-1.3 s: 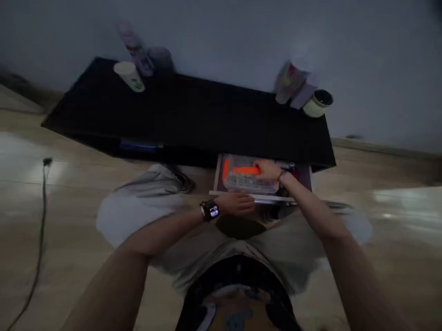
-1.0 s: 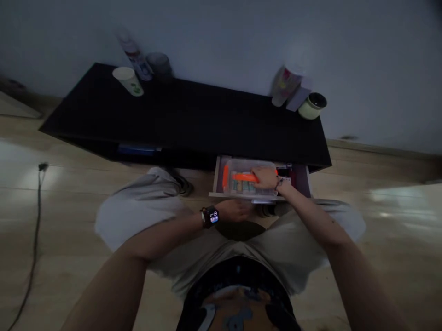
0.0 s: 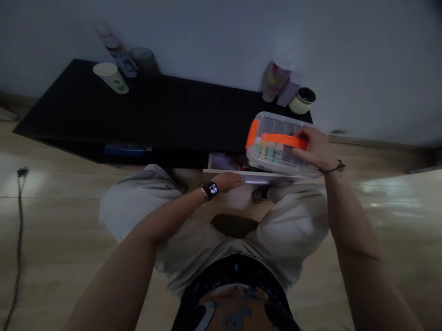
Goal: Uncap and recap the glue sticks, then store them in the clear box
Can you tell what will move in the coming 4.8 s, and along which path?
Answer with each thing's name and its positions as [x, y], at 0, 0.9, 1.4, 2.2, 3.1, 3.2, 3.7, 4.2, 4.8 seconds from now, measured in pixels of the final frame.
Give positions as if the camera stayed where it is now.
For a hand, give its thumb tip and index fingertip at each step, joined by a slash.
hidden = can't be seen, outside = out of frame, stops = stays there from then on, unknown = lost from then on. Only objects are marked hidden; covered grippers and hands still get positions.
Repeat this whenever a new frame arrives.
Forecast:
cabinet drawer: [254, 176] [246, 161] [246, 161] [246, 161] [246, 161] [246, 161] hidden hidden hidden
clear box with orange latches: [282, 150] [252, 121] [241, 113] [239, 121] [238, 123] [238, 123] [229, 119] [221, 107] [209, 91]
clear lid with orange handle: [282, 141] [254, 107] [241, 102] [241, 106] [242, 103] [242, 99] [288, 116] [283, 130] [283, 118]
green glue stick: hidden hidden hidden [244, 123] [241, 121] [241, 121] [240, 120] [224, 111] [203, 98]
green glue stick: hidden hidden hidden [224, 120] [221, 120] [221, 120] [219, 120] [209, 106] [192, 82]
yellow glue stick: hidden hidden hidden [236, 126] [234, 130] [234, 130] [234, 130] [223, 113] [198, 75]
white glue cap: hidden hidden hidden hidden hidden hidden [239, 113] [222, 104] [200, 93]
white glue cap: hidden hidden hidden hidden hidden hidden [221, 113] [210, 98] [190, 70]
yellow glue cap: hidden hidden hidden hidden hidden hidden [233, 114] [221, 99] [196, 69]
left hand: [233, 185]/[239, 187] [243, 172]/[250, 162] unknown
right hand: [291, 150]/[292, 141] [257, 115]/[258, 108] [248, 109]/[245, 103] [272, 110]/[267, 118] [237, 106]/[241, 107] [243, 99]/[246, 101] [286, 110]/[291, 119] [279, 126]/[286, 131] unknown

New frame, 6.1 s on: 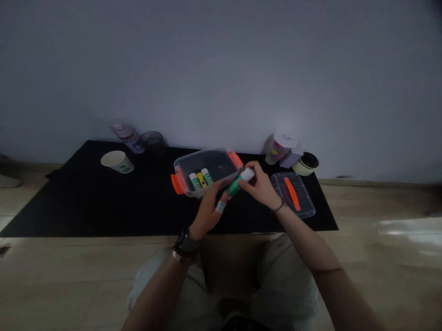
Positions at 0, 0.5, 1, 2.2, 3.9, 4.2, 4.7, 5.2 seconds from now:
green glue stick: [235, 186] [253, 229] [237, 208] [237, 203] [267, 183] stops
green glue stick: [208, 178] [208, 178] [208, 178] [208, 178] [216, 162] [236, 198] [248, 219] [239, 222]
white glue cap: [247, 174] [272, 214] [262, 191] [246, 178] stops
white glue cap: [204, 171] [204, 171] [204, 171] [204, 171] [215, 148] [243, 188] [259, 205] [283, 176]
left hand: [226, 194]/[227, 180] [255, 229]/[257, 241] [243, 203]/[240, 207] [244, 210]/[241, 204] [228, 193]/[230, 192] [235, 199]/[237, 199] [249, 208]/[251, 227] [242, 217]/[245, 233]
right hand: [240, 181]/[245, 171] [264, 205]/[269, 207] [257, 196]/[258, 189] [246, 193]/[246, 189] [216, 158]/[217, 143] [237, 194]/[239, 185] [248, 200]/[248, 192] [268, 177]/[271, 178]

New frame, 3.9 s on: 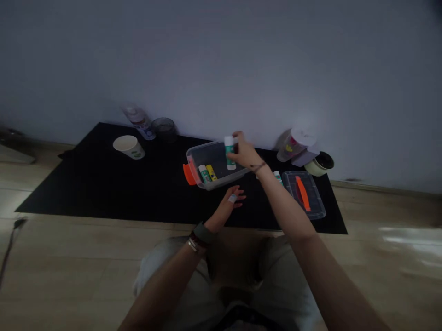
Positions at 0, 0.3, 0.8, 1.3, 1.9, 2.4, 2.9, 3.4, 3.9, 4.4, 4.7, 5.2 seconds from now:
green glue stick: [230, 155] [248, 194] [258, 217] [252, 221] [243, 201] [254, 185] stops
green glue stick: [205, 175] [205, 175] [205, 175] [205, 175] [205, 175] [205, 175] [205, 175] [205, 175] [205, 175] [205, 175] [205, 175] [220, 164]
yellow glue stick: [212, 173] [212, 173] [212, 173] [212, 173] [212, 173] [212, 173] [212, 173] [244, 173] [262, 223] [248, 203] [232, 193] [235, 193]
white glue cap: [229, 141] [255, 184] [270, 203] [296, 175] [264, 185] stops
white glue cap: [202, 168] [202, 168] [202, 168] [202, 168] [202, 168] [202, 168] [202, 168] [202, 168] [202, 168] [202, 168] [202, 168] [214, 157]
yellow glue cap: [209, 167] [209, 167] [209, 167] [209, 167] [209, 167] [209, 167] [209, 168] [248, 164] [272, 218] [297, 186] [270, 186] [272, 186]
left hand: [239, 188]/[239, 187] [247, 194]/[248, 194] [263, 205]/[263, 224] [253, 213]/[255, 229] [251, 213]/[247, 199] [250, 212]/[247, 200] [247, 209]/[246, 198] [232, 187]/[234, 184] [266, 224]/[262, 233] [251, 204]/[248, 212] [232, 198]/[229, 196] [232, 194]/[231, 189]
right hand: [229, 151]/[231, 135] [250, 189]/[251, 181] [259, 196]/[260, 189] [281, 174]/[283, 175] [242, 199]/[247, 201] [252, 171]/[254, 172] [206, 172]/[209, 169] [243, 175]/[243, 159] [261, 211]/[260, 203] [294, 187]/[295, 186] [271, 185]/[269, 179] unknown

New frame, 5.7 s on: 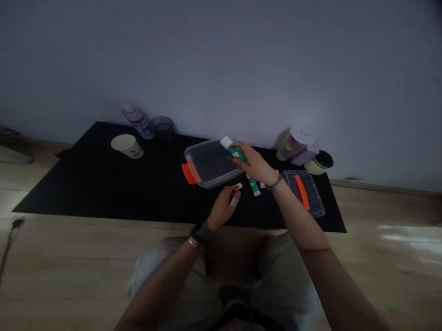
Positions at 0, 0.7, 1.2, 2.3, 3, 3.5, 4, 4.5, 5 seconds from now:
green glue stick: [235, 152] [247, 214] [243, 225] [247, 190] [252, 200] stops
white glue cap: [226, 143] [254, 200] hidden [271, 188] stops
left hand: [240, 193]/[241, 187] [251, 208]/[250, 217] [249, 209]/[251, 229] [245, 196]/[240, 188] [241, 260]/[227, 264] [221, 224]/[224, 255] [225, 173]/[228, 196] [228, 173]/[232, 196] [242, 180]/[237, 199]
right hand: [229, 159]/[225, 145] [251, 196]/[254, 200] unknown

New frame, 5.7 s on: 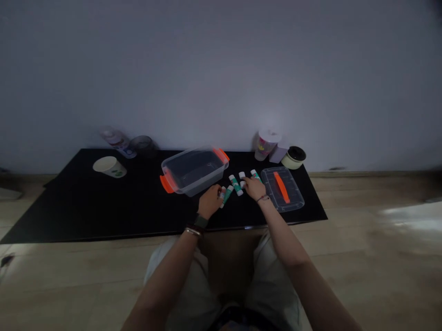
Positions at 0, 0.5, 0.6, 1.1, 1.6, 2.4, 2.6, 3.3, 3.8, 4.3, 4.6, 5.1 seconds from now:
white glue cap: [243, 184] [242, 180] [242, 179] [239, 179] [236, 182] [238, 193] hidden hidden hidden hidden hidden hidden
left hand: [225, 191]/[223, 194] [230, 197]/[224, 192] [229, 198]/[224, 193] [232, 195]/[230, 192] [234, 191]/[232, 194] [238, 198]/[235, 204] [236, 198]/[234, 200] [236, 196]/[236, 200] [238, 200]/[234, 201] [238, 200]/[235, 203] [237, 197]/[236, 200] [234, 199]/[231, 197]
right hand: [245, 185]/[242, 179] [241, 180]/[242, 178] [241, 179]/[241, 176] [238, 181]/[238, 178] [234, 187]/[234, 178] [236, 186]/[239, 193] [234, 187]/[236, 193] stops

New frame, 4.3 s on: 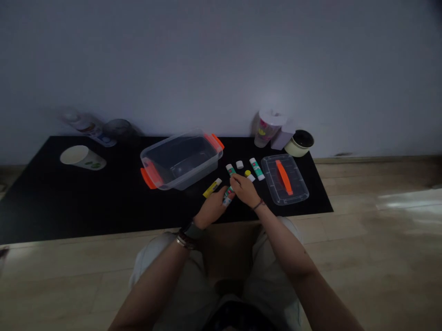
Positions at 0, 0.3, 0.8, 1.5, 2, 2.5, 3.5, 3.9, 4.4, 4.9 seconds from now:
green glue stick: [229, 195] [227, 195] [225, 194] [179, 155] [184, 165] [181, 167] [175, 172] stops
yellow glue stick: [212, 188] [212, 188] [212, 188] [212, 188] [212, 188] [212, 188] [216, 184] [216, 183] [223, 182] [218, 178]
white glue cap: hidden hidden hidden [182, 141] hidden hidden [172, 166] stops
white glue cap: [251, 178] [251, 178] [251, 178] [251, 178] [251, 178] [251, 178] [249, 178] [249, 178] [227, 176] [224, 174]
left hand: [234, 194]/[231, 197] [232, 191]/[232, 194] [230, 193]/[227, 190] [185, 151]/[177, 147] [185, 170]/[182, 162] [180, 169]/[177, 168] [219, 186]/[215, 182] [219, 183]/[216, 179] [228, 179]/[230, 176] [226, 176]/[223, 174]
right hand: [230, 180]/[233, 186] [228, 178]/[232, 186] [227, 177]/[231, 185] [238, 169]/[231, 178] [233, 171]/[230, 180] [232, 171]/[231, 180] [249, 170]/[251, 169] [247, 179]/[252, 176] [228, 176]/[226, 180] [231, 182]/[235, 176]

